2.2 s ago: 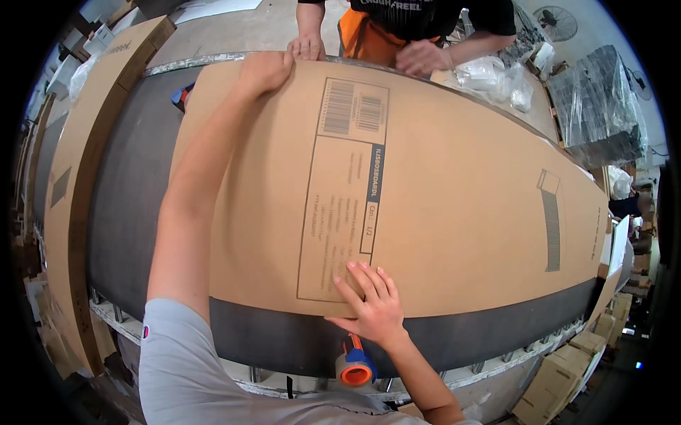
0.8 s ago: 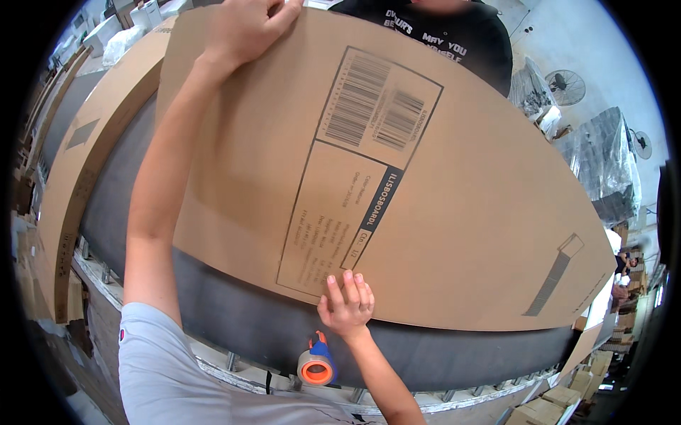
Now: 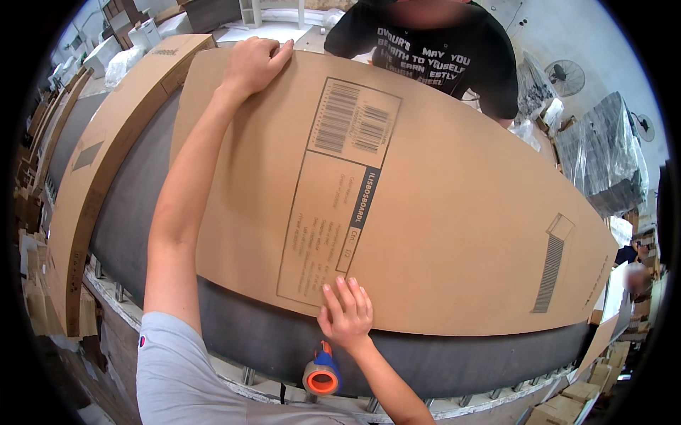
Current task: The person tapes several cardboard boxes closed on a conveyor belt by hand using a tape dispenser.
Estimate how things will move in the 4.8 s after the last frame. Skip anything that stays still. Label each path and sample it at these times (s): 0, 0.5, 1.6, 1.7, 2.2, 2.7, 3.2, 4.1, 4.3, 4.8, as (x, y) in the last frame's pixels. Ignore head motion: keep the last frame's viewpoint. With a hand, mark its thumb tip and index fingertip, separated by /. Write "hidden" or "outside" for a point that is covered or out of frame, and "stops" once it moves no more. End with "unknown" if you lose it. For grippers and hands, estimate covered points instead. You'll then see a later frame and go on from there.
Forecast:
long cardboard box: (426, 207) (429, 232) (447, 235) (445, 236) (442, 234) (436, 232) (435, 239) (335, 224) (328, 227) (333, 219)
left hand: (291, 45)/(271, 59) (305, 105)/(296, 101) (255, 121)/(248, 109) (254, 131)/(248, 115) (259, 131)/(251, 116) (258, 131)/(250, 117) (256, 131)/(247, 117) (240, 172)/(239, 157) (219, 213)/(221, 193) (200, 118)/(199, 129)
right hand: (328, 306)/(327, 285) (326, 306)/(328, 282) (237, 263)/(249, 249) (243, 259)/(254, 245) (249, 255)/(258, 242) (250, 257)/(256, 247) (248, 259)/(255, 246) (235, 264)/(239, 245) (239, 263)/(241, 245) (227, 261)/(230, 241)

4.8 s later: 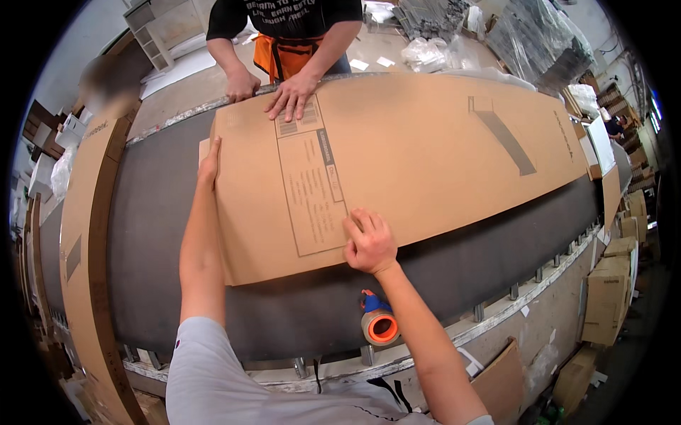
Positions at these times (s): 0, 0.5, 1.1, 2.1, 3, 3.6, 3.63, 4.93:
long cardboard box: (415, 159) (431, 159) (438, 155) (425, 154) (445, 152) (457, 153) (457, 154) (462, 155)
left hand: (220, 139)/(214, 156) (223, 144)/(237, 143) (224, 146)/(210, 152) (219, 149)/(205, 155) (305, 178)/(277, 172) (298, 198)/(273, 189) (296, 199)/(272, 190) (394, 164)/(389, 149)
right hand: (352, 240)/(348, 219) (347, 244)/(347, 228) (332, 236)/(332, 223) (388, 238)/(400, 210) (419, 221)/(411, 210) (502, 86)/(501, 85) (501, 86)/(500, 86) (497, 83)/(498, 84)

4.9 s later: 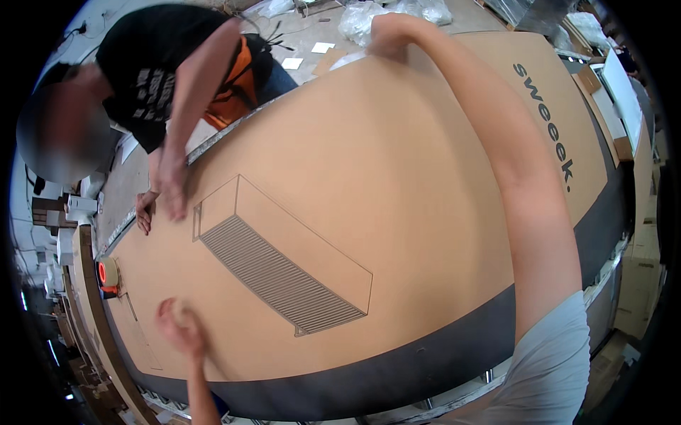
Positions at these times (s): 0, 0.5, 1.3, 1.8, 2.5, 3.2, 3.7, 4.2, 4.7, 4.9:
long cardboard box: (303, 239) (343, 240) (348, 237) (352, 234) (347, 246) (335, 250) (341, 248) (338, 231) (269, 254) (275, 259)
left hand: (177, 315)/(168, 303) (363, 60)/(340, 61) (382, 64)/(352, 70) (351, 52)/(325, 64) (338, 66)/(323, 73) (330, 68)/(316, 77) (371, 60)/(356, 64) (356, 74)/(341, 84) (478, 289)/(450, 218) (468, 291)/(440, 223)
right hand: (364, 56)/(378, 52) (361, 40)/(376, 54) (407, 36)/(420, 47) (431, 32)/(435, 34) (415, 33)/(426, 37) (402, 43)/(415, 44) (393, 42)/(401, 40) (445, 92)/(446, 66) (436, 100)/(439, 82) (425, 91)/(427, 74)

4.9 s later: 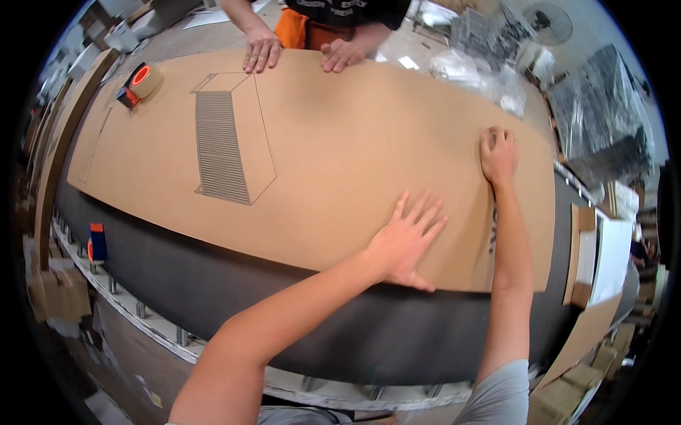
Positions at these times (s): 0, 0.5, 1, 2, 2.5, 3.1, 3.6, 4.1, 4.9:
long cardboard box: (293, 159) (291, 167) (293, 176) (265, 164) (247, 166) (249, 122) (265, 144) (257, 141) (263, 150)
left hand: (432, 288)/(445, 216) (449, 289)/(456, 231) (458, 301)/(482, 248) (451, 295)/(475, 241) (460, 276)/(480, 234) (439, 281)/(460, 232) (434, 291)/(457, 235) (427, 292)/(450, 236) (433, 285)/(453, 233)
right hand: (486, 136)/(495, 128) (501, 103)/(501, 108) stops

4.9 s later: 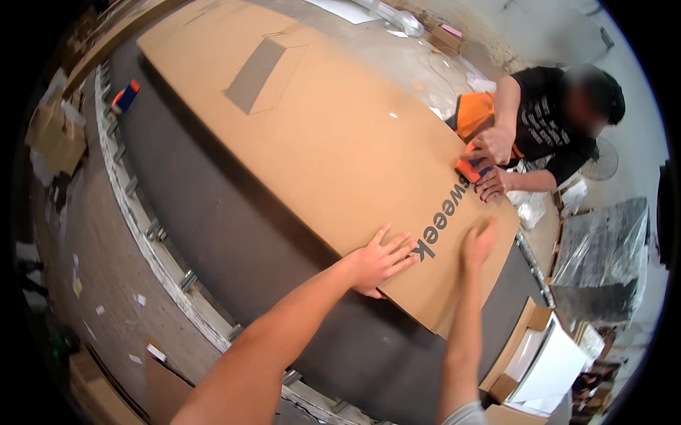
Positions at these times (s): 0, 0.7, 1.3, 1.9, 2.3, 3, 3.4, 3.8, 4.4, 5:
long cardboard box: (303, 122) (259, 60) (195, 40) (226, 53) (230, 52) (233, 61) (225, 64) (227, 63) (229, 59) (222, 62)
blue and orange tape dispenser: (126, 97) (126, 97) (126, 97) (115, 92) (160, 39) stops
left hand: (380, 297)/(416, 257) (117, 215)/(122, 208) (127, 53)/(128, 49) (168, 28)/(168, 30) (171, 26)/(172, 31) (172, 26)/(177, 33) (181, 14)/(191, 16) stops
right hand: (477, 229)/(492, 218) (345, 170)/(371, 168) (121, 108)/(138, 103) (115, 96)/(124, 91) (157, 44)/(165, 43) (172, 49)/(179, 44) (166, 50)/(173, 44) stops

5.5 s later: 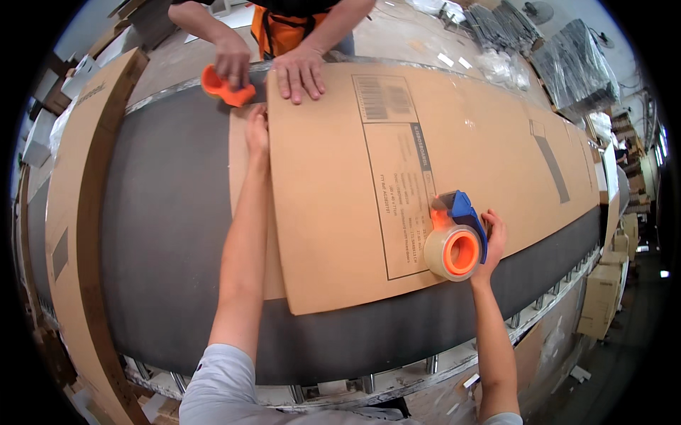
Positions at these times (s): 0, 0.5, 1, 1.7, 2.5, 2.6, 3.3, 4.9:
long cardboard box: (468, 165) (464, 168) (496, 226) (567, 323) (575, 328) (579, 339) (581, 332) (568, 354)
blue and orange tape dispenser: (455, 240) (455, 240) (455, 240) (455, 240) (455, 240) (455, 240) (455, 240) (562, 370)
left hand: (255, 112)/(261, 102) (258, 87)/(268, 80) (247, 178)/(257, 168) (485, 417)/(481, 400) (539, 381)/(558, 368) (537, 378)/(556, 366) (536, 382)/(552, 372) (536, 381)/(551, 373)
right hand: (478, 224)/(484, 214) (477, 228)/(484, 220) (514, 285)/(515, 280) (546, 375)/(544, 367) (565, 347)/(563, 345) (558, 355)/(556, 354) (556, 368)/(551, 358) (559, 374)/(564, 368)

